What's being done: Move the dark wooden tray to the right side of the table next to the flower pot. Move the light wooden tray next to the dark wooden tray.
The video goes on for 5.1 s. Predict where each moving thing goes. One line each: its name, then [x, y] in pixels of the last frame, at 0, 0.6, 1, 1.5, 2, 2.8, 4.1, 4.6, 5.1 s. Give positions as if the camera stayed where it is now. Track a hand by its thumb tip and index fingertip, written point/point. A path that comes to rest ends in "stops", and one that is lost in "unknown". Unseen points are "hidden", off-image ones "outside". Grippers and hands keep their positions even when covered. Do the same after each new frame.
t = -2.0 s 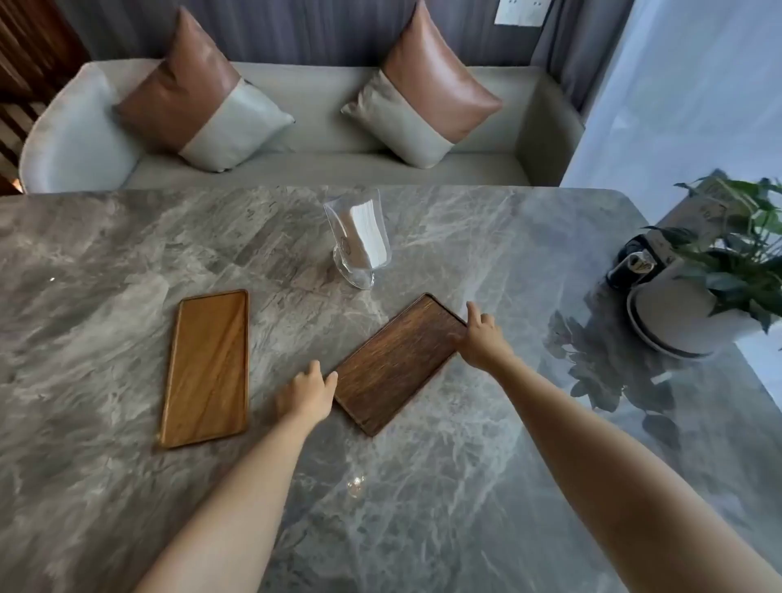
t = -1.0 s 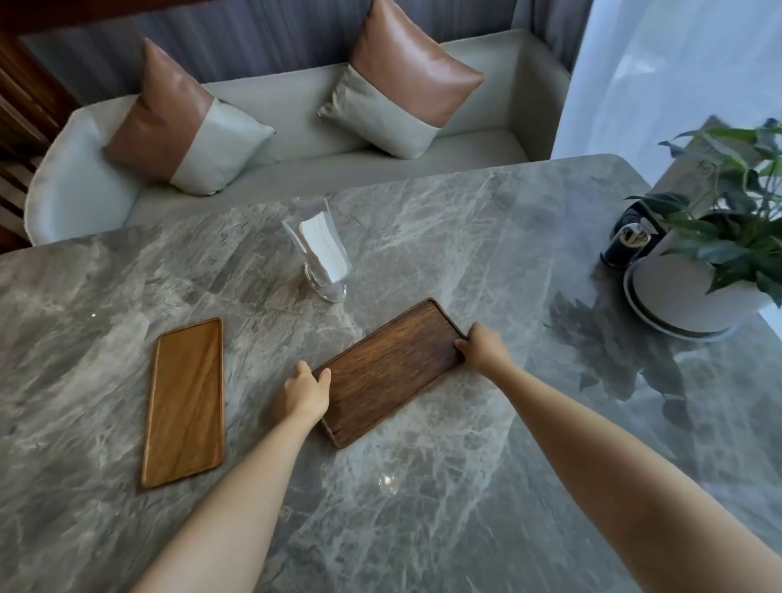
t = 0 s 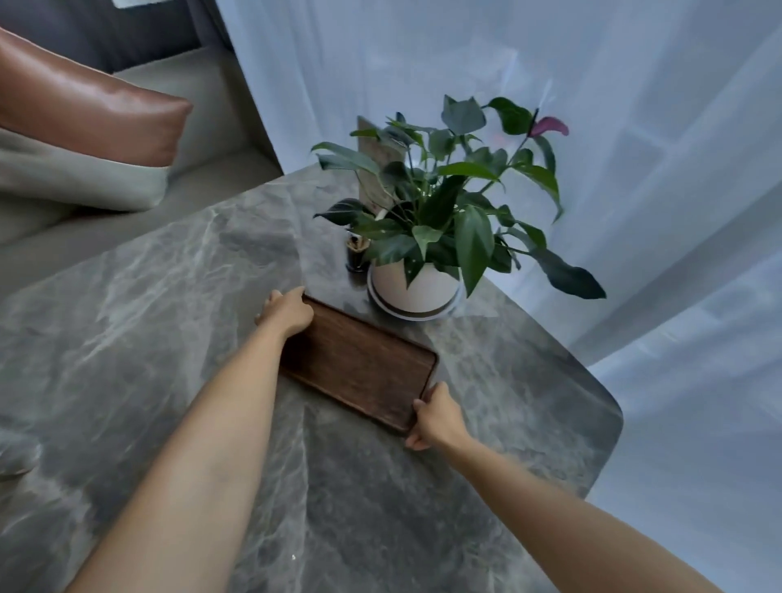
dark wooden tray: [357, 363] [370, 346] [367, 341] stops
light wooden tray: outside outside outside outside outside outside outside [221, 496] [294, 417]
left hand: [301, 305]/[298, 286] [327, 285]/[329, 270] [324, 299]/[308, 270] [170, 428]/[140, 382] outside outside outside [109, 454]/[98, 455] [216, 364]/[196, 368]
right hand: [421, 398]/[422, 403] [414, 395]/[418, 391] [411, 381]/[420, 387] [244, 408]/[284, 343] outside outside outside [303, 508]/[308, 541] [367, 434]/[370, 448]

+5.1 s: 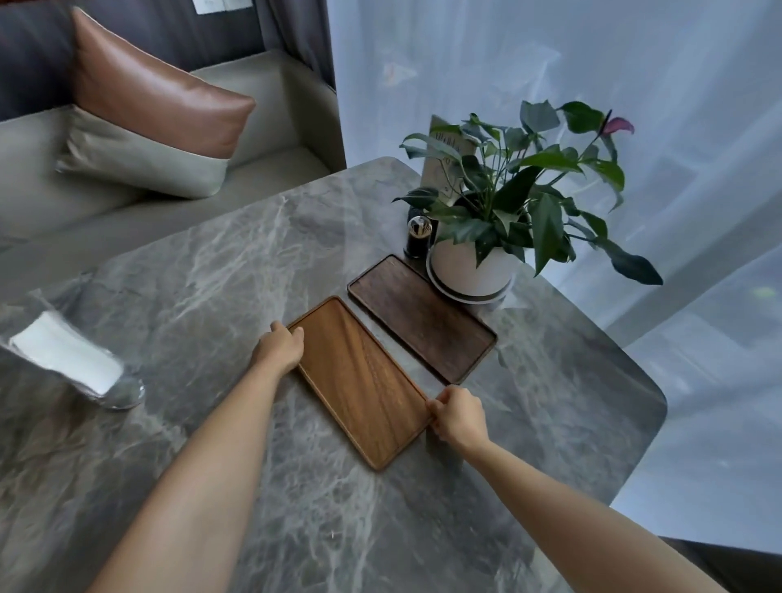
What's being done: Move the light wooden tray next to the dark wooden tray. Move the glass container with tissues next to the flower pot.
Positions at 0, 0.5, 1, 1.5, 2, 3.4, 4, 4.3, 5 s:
light wooden tray: [359, 381] [366, 363] stops
glass tissue holder: [71, 358] [71, 358] [71, 358] [71, 358] [71, 358] [244, 352] [561, 348] [633, 348] [639, 352]
left hand: [295, 328]/[274, 331] [301, 318]/[285, 321] [305, 318]/[283, 303] [174, 302]/[141, 250] outside [184, 316]/[159, 308] [532, 312]/[504, 306] [612, 318]/[575, 311] [617, 323]/[577, 314]
right hand: [428, 399]/[432, 411] [438, 377]/[444, 382] [435, 370]/[446, 377] [258, 335]/[291, 277] [58, 390]/[99, 301] [249, 394]/[274, 315] [595, 392]/[616, 323] [668, 390]/[689, 337] [673, 389]/[689, 340]

